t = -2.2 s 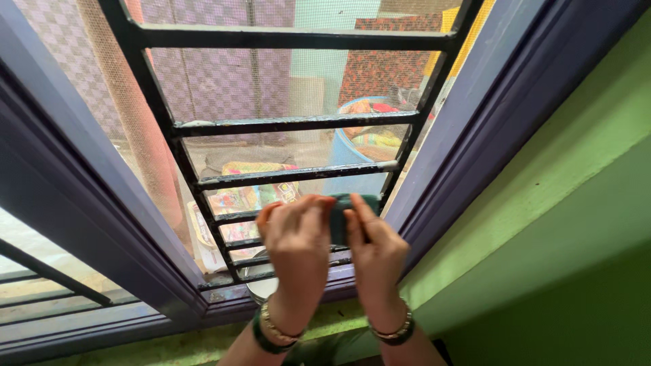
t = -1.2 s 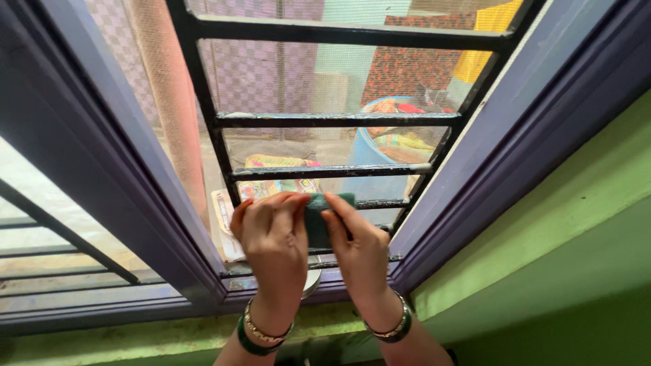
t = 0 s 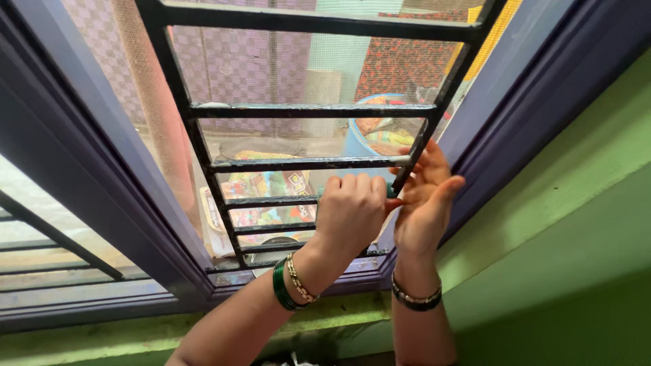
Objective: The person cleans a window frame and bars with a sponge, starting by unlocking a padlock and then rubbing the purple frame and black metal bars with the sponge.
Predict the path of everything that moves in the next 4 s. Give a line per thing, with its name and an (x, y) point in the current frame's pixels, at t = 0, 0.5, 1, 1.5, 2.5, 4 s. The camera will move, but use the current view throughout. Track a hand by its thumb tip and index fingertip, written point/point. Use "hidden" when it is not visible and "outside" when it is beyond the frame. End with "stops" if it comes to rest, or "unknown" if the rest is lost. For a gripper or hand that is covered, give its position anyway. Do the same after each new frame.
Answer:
green scouring sponge: (387, 190) (379, 191) (349, 207) (362, 209) (388, 208) (362, 246)
left hand: (400, 202)/(371, 197) (385, 195)/(359, 195) (365, 225)/(366, 226) (379, 224)/(371, 205) (402, 216)/(389, 221) (360, 250)/(362, 226)
right hand: (461, 184)/(422, 147) (425, 176)/(387, 180) (428, 190)/(392, 186) (461, 219)/(424, 168) (441, 146)/(390, 152) (423, 248)/(373, 216)

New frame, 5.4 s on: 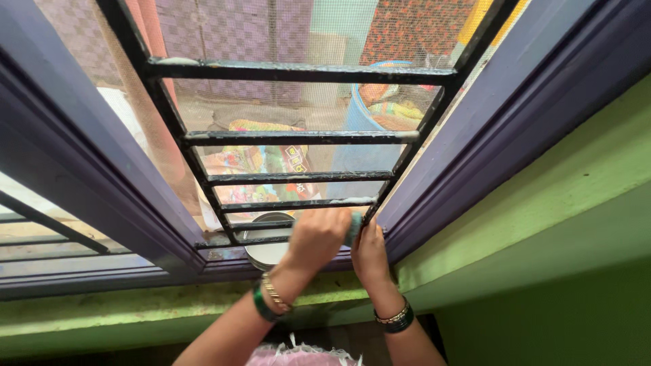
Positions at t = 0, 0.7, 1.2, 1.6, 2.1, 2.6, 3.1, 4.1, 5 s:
green scouring sponge: (352, 226) (286, 232) (284, 234) (308, 230) (300, 228) (304, 233) (224, 259) (214, 253) (188, 236)
left hand: (341, 221)/(339, 221) (281, 219)/(276, 221) (276, 225)/(275, 219) (302, 222)/(299, 223) (295, 220)/(292, 218) (295, 222)/(295, 217) (239, 264)/(244, 257) (212, 267)/(215, 241) (188, 265)/(188, 242)
right hand: (356, 228)/(368, 213) (352, 227)/(359, 222) (354, 227)/(359, 224) (355, 225)/(360, 225) (358, 224)/(366, 221) (358, 224)/(366, 222) (354, 223)/(361, 221) (314, 237)/(350, 219) (203, 261)/(191, 240)

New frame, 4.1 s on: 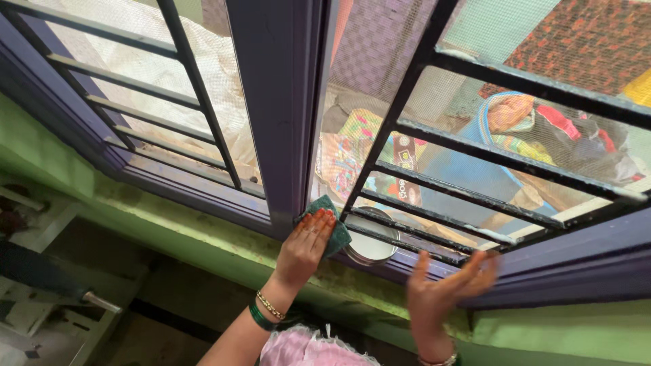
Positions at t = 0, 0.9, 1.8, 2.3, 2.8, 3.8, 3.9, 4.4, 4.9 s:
green scouring sponge: (325, 224) (311, 200) (315, 198) (316, 198) (316, 203) (337, 235) (337, 236) (356, 239) (385, 130)
left hand: (319, 235)/(331, 214) (302, 225)/(308, 205) (308, 224)/(313, 203) (306, 221)/(309, 201) (307, 228)/(312, 206) (335, 186)/(363, 195) (341, 186)/(362, 193) (344, 183)/(363, 194) (304, 133)/(382, 139)
right hand: (425, 250)/(474, 251) (318, 227)/(315, 205) (320, 227)/(318, 203) (319, 224)/(319, 200) (318, 231)/(318, 207) (345, 238)/(349, 216) (346, 243)/(347, 218) (368, 267)/(364, 229) (365, 161)/(357, 140)

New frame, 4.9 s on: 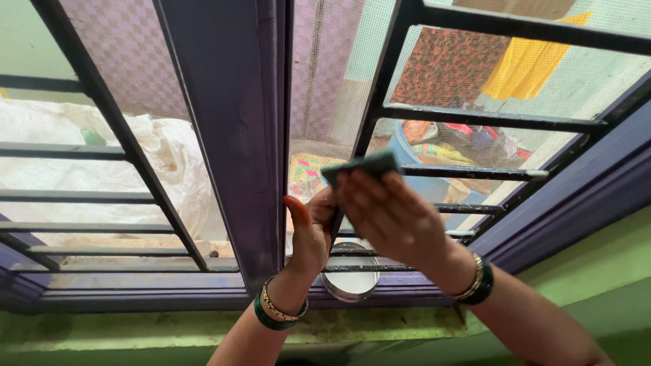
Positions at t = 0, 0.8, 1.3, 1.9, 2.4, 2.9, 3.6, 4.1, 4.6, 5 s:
green scouring sponge: (362, 173) (383, 78) (412, 12) outside outside outside outside outside outside outside
left hand: (283, 195)/(352, 179) (296, 105)/(371, 119) (312, 26)/(379, 58) (337, 33)/(385, 83) (365, 22)/(378, 82) (411, 15)/outside outside outside outside outside
right hand: (353, 204)/(340, 188) (377, 138)/(360, 106) (397, 90)/(369, 49) (418, 43)/outside outside outside outside outside outside outside

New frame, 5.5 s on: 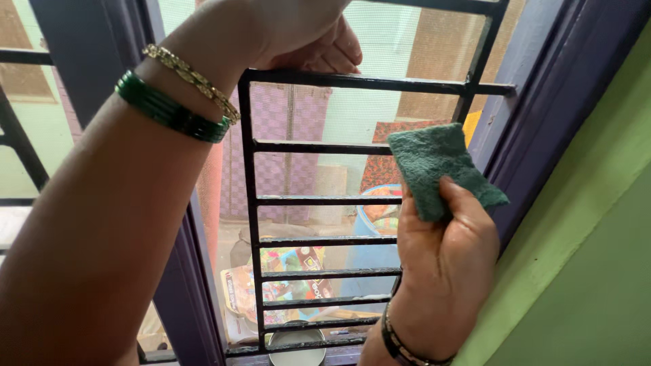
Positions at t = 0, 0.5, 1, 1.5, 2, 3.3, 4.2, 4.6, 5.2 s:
green scouring sponge: (439, 167) (330, 86) (381, 91) (338, 87) (359, 90) (346, 186) (366, 159) (379, 158) (399, 158)
left hand: outside/(349, 56) outside/(332, 26) outside/(334, 59) (361, 5)/(323, 55) (366, 26)/(319, 79) (237, 116)/(225, 87) (235, 83)/(264, 95) (227, 87)/(265, 97) (270, 120)/(293, 123)
right hand: (447, 171)/(451, 148) (350, 87)/(345, 78) (400, 88)/(408, 69) (352, 93)/(355, 68) (369, 94)/(365, 77) (348, 215)/(352, 165) (381, 170)/(402, 137) (395, 165)/(414, 139) (418, 174)/(438, 141)

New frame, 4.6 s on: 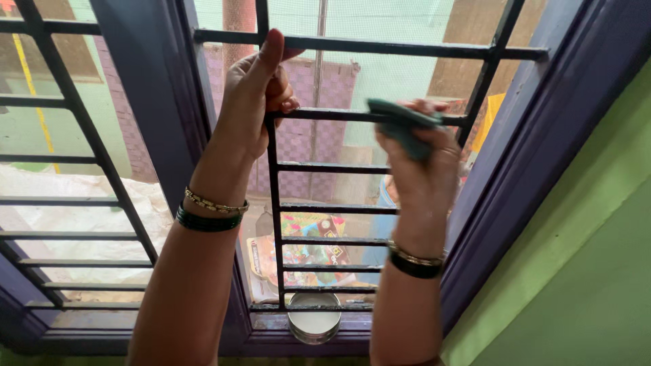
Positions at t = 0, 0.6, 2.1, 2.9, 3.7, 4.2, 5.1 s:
green scouring sponge: (405, 125) (425, 125) (425, 120) (387, 223) (382, 162) (406, 172) (365, 176)
left hand: (263, 45)/(297, 60) (301, 82)/(323, 87) (290, 73)/(305, 118) (294, 181)/(303, 169) (254, 149)/(290, 127) (253, 158)/(282, 153) (253, 150)/(282, 173)
right hand: (421, 131)/(443, 107) (443, 140)/(468, 108) (429, 127)/(436, 108) (394, 243)/(394, 214) (424, 134)/(409, 152) (457, 149)/(439, 164) (412, 149)/(400, 168)

